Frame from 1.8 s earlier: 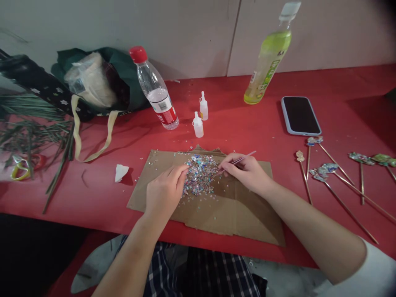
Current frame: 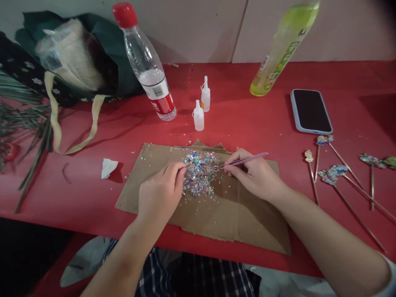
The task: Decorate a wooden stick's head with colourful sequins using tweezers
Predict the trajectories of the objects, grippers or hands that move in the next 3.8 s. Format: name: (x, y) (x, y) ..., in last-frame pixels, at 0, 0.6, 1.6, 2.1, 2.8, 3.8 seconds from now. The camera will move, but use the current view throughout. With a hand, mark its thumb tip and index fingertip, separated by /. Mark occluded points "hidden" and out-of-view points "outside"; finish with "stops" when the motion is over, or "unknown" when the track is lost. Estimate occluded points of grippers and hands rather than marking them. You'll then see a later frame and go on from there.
purple tweezers: (242, 162) (240, 161) (226, 172) (228, 176) (225, 177) (224, 177)
stick with sequin-covered head: (194, 158) (189, 149) (204, 132) (206, 134) stops
left hand: (181, 171)/(182, 168) (176, 160)/(179, 159) (193, 137)/(196, 137) (195, 139)/(197, 140) stops
right hand: (226, 166)/(227, 168) (225, 166)/(227, 166) (208, 174)/(210, 177) (209, 180)/(209, 181) stops

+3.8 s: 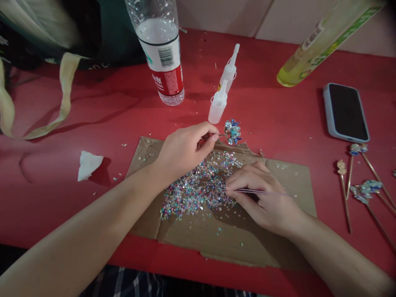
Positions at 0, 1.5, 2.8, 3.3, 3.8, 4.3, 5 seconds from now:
purple tweezers: (255, 192) (257, 192) (262, 183) (298, 161) (286, 165) (288, 168) (279, 179)
stick with sequin-covered head: (231, 132) (232, 133) (231, 132) (229, 145) (231, 150) stops
left hand: (215, 138)/(215, 138) (215, 138)/(215, 140) (215, 138)/(215, 139) (213, 146)/(213, 148) (216, 150)/(215, 153) stops
right hand: (228, 190)/(230, 195) (230, 188)/(230, 195) (233, 185)/(233, 190) (266, 156)/(263, 160) (255, 160)/(254, 166) (254, 163)/(254, 164) (251, 164)/(248, 163)

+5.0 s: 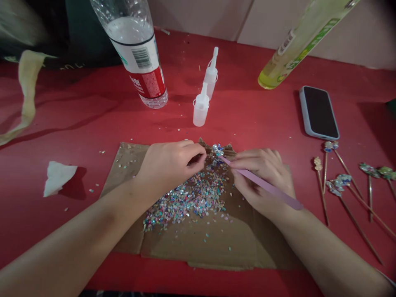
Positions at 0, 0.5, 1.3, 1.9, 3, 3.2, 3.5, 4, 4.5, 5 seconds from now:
purple tweezers: (261, 182) (264, 182) (266, 175) (267, 175) (294, 148) (291, 149) (288, 149) (286, 149) (268, 159) (258, 172)
right hand: (235, 168)/(232, 168) (237, 168)/(234, 168) (234, 167)/(233, 171) (234, 167)/(232, 172) (269, 145)/(264, 147) (266, 146)/(261, 147) (263, 147)/(259, 147) (262, 148)/(257, 149) (244, 158)/(237, 164) (234, 166)/(232, 169)

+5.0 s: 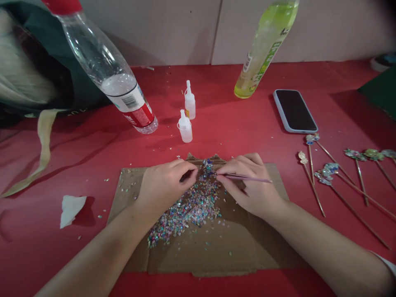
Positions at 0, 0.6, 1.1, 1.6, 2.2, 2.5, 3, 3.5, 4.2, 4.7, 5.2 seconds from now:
purple tweezers: (241, 177) (248, 170) (247, 170) (246, 172) (263, 151) (261, 151) (261, 151) (260, 151) (260, 151) (255, 159) (252, 158)
stick with sequin-covered head: (207, 168) (208, 169) (209, 169) (209, 170) (202, 158) (201, 157) (199, 155) (189, 146) (193, 149) (200, 155) (202, 157)
left hand: (193, 171)/(193, 172) (194, 173)/(194, 173) (196, 173)/(195, 174) (195, 174)/(196, 175) (190, 167)/(191, 167) (191, 165)/(191, 167) (192, 162)/(192, 168) (191, 156)/(190, 158) (194, 159)/(193, 160) (199, 164)/(200, 169) (200, 167)/(201, 171)
right hand: (220, 175)/(219, 178) (226, 169)/(223, 174) (225, 169)/(223, 175) (223, 170)/(223, 176) (247, 150)/(242, 154) (242, 151)/(238, 156) (240, 151)/(237, 158) (240, 151)/(237, 158) (239, 151)/(236, 159) (234, 159)/(228, 165) (233, 158)/(228, 170)

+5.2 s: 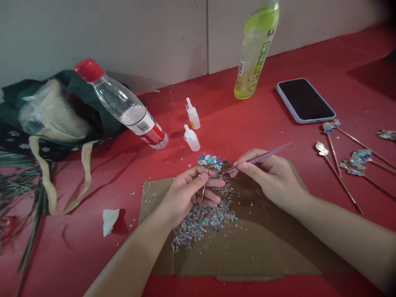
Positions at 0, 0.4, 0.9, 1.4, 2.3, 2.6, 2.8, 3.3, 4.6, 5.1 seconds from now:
purple tweezers: (256, 159) (255, 160) (258, 161) (265, 161) (260, 157) (264, 156) (270, 152) (280, 164) (274, 173) (274, 173)
stick with sequin-covered head: (209, 163) (209, 164) (208, 163) (209, 163) (203, 162) (202, 161) (204, 160) (218, 170) (221, 173) (222, 174)
left hand: (209, 173)/(211, 177) (209, 174)/(211, 177) (210, 174)/(211, 175) (210, 174)/(208, 176) (208, 173)/(204, 173) (206, 169)/(203, 173) (206, 169)/(204, 174) (217, 179)/(217, 183) (220, 185)/(221, 188) (219, 186)/(220, 190)
right hand: (237, 161)/(235, 173) (238, 163)/(233, 170) (238, 165)/(234, 175) (242, 165)/(243, 173) (242, 158)/(242, 163) (244, 158)/(244, 163) (250, 152)/(248, 156) (252, 165)/(246, 174) (241, 175)/(240, 180) (241, 174)/(239, 179)

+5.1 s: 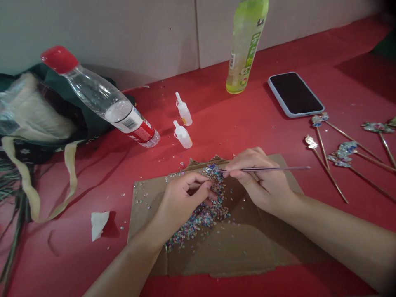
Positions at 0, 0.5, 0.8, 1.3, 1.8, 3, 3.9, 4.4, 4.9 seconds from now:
purple tweezers: (264, 169) (266, 169) (266, 170) (266, 167) (269, 165) (281, 134) (251, 155) (282, 183) (284, 176)
stick with sequin-covered head: (213, 172) (214, 173) (214, 173) (214, 173) (215, 174) (208, 169) (231, 197) (238, 212) (245, 233)
left hand: (210, 185)/(211, 188) (211, 184)/(211, 188) (211, 184)/(211, 190) (212, 185)/(211, 189) (211, 184)/(211, 190) (201, 181)/(203, 185) (220, 201)/(220, 196) (232, 205)/(228, 185) (208, 238)/(204, 225)
right hand: (232, 172)/(229, 176) (233, 172)/(230, 176) (233, 172)/(229, 176) (234, 171)/(229, 177) (238, 168)/(230, 175) (262, 134)/(253, 139) (238, 159)/(234, 159) (264, 194)/(252, 189) (273, 186)/(252, 181)

